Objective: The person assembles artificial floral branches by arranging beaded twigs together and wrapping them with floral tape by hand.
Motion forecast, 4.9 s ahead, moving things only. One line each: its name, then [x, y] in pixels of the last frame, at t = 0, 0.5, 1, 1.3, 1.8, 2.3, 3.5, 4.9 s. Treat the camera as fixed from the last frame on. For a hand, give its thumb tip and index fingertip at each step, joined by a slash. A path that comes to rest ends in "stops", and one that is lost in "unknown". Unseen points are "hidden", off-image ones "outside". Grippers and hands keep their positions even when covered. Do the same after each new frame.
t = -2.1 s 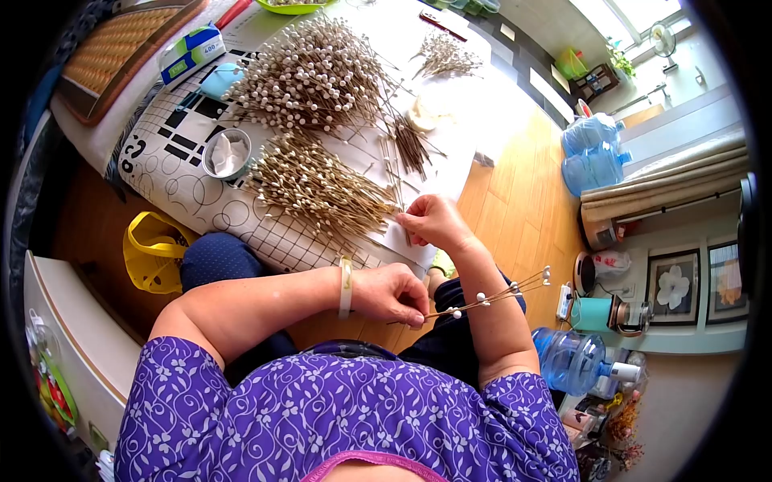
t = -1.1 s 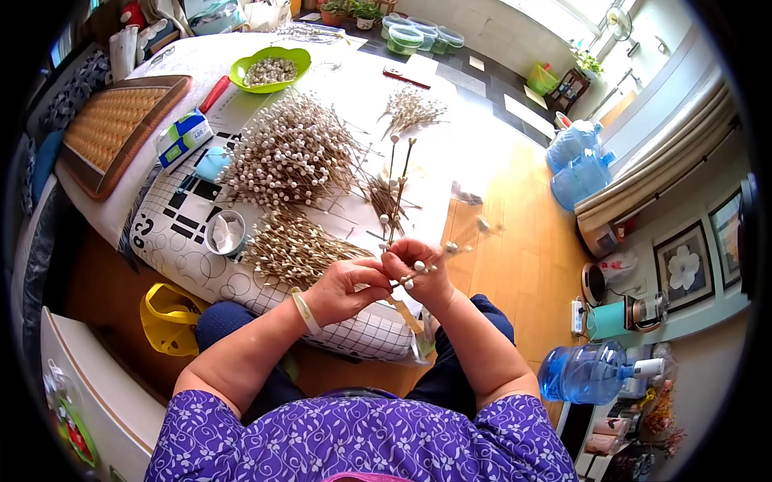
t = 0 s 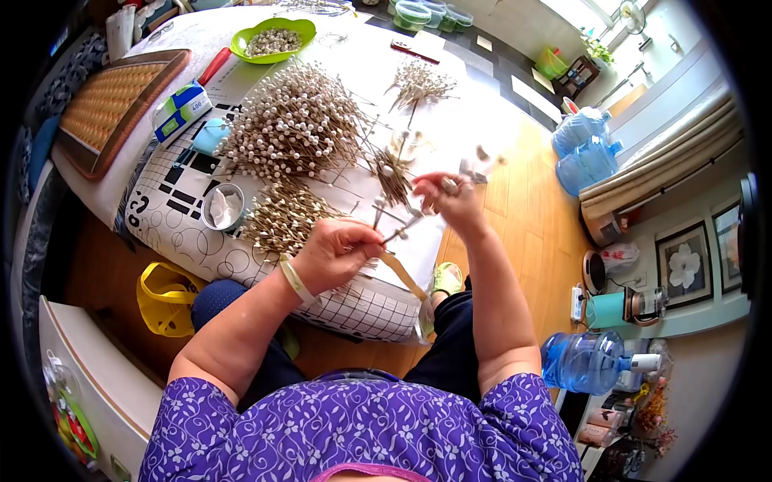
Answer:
bunch of white-beaded twigs: [428, 208] [394, 153] [424, 190] [430, 195] [427, 191] [413, 165] [408, 160] [420, 175]
white-beaded twig sprig: [396, 163] [360, 144] [388, 171] [389, 153] [383, 152] [372, 151] [373, 147] [393, 172]
strip of tan floral tape: [404, 276] [393, 261] [399, 268] [390, 264] [387, 265] [392, 264] [391, 262] [395, 281]
left hand: [378, 252]/[379, 249] [358, 235]/[360, 230] [374, 250]/[375, 245] [372, 246]/[371, 241] [368, 245]/[368, 238] [371, 237]/[373, 234] [370, 238]/[373, 232] [372, 256]/[377, 255]
right hand: [418, 188]/[415, 186] [405, 208]/[410, 204] [444, 145]/[442, 147] [418, 124]/[414, 125] [429, 120]/[429, 122] [414, 218]/[418, 219] [409, 218]/[412, 219] [397, 204]/[383, 195]

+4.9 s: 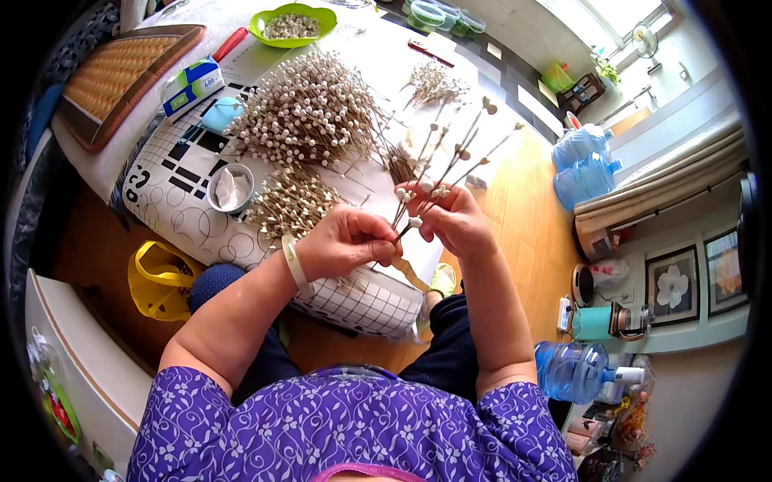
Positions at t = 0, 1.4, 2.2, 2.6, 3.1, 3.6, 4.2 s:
bunch of white-beaded twigs: [446, 175] [434, 187] [427, 180] [428, 175] [440, 173] [430, 170] [434, 162]
strip of tan floral tape: [413, 276] [420, 262] [420, 260] [418, 261] [422, 257] [431, 268] hidden
left hand: [392, 250]/[396, 249] [396, 227]/[400, 229] [392, 232]/[395, 226] [389, 231]/[393, 228] [389, 227]/[392, 221] [382, 215]/[388, 217] [385, 207]/[393, 197]
right hand: [422, 201]/[407, 190] [420, 203]/[419, 204] [410, 200]/[407, 204] [407, 205]/[401, 205] [415, 194]/[411, 195] [396, 213]/[392, 200] [401, 210]/[393, 207]

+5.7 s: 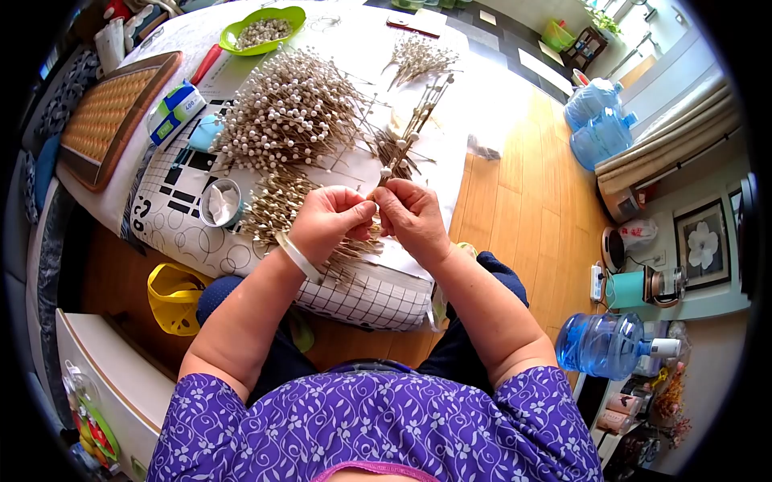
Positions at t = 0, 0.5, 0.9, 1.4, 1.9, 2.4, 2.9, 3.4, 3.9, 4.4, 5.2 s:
bunch of white-beaded twigs: [407, 136] [399, 140] [401, 136] [399, 142] [404, 139] [398, 137] [393, 136] [393, 130] [374, 132] [357, 131] [358, 128]
right hand: [378, 190]/[373, 203] [379, 193]/[372, 202] [375, 193]/[371, 201] [375, 189]/[375, 203] [373, 192]/[371, 202] [379, 189]/[375, 199] [375, 192]/[374, 202] [377, 199]/[377, 206] [368, 208]/[375, 217] stops

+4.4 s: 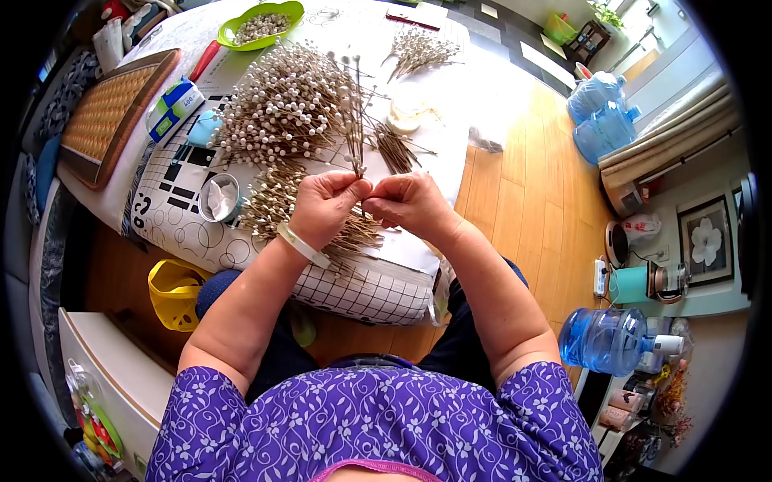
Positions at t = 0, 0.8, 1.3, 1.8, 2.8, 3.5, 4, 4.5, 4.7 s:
bunch of white-beaded twigs: [355, 123] [355, 120] [352, 119] [364, 117] [341, 122] [348, 116] [339, 114] [341, 114] [346, 116]
left hand: [367, 189]/[372, 187] [368, 190]/[369, 193] [369, 191]/[373, 188] [370, 189]/[377, 185] [367, 188]/[368, 188] [369, 186]/[370, 185] [368, 190]/[373, 188] [362, 193]/[357, 197] [364, 195]/[357, 199]

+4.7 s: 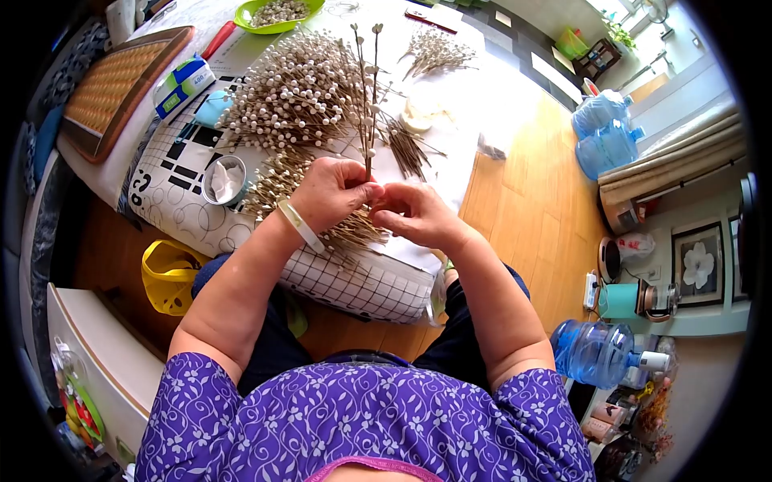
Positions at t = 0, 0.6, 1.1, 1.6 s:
left hand: [378, 190]/[370, 193] [377, 175]/[383, 176] [379, 181]/[379, 186] [380, 182]/[381, 183]

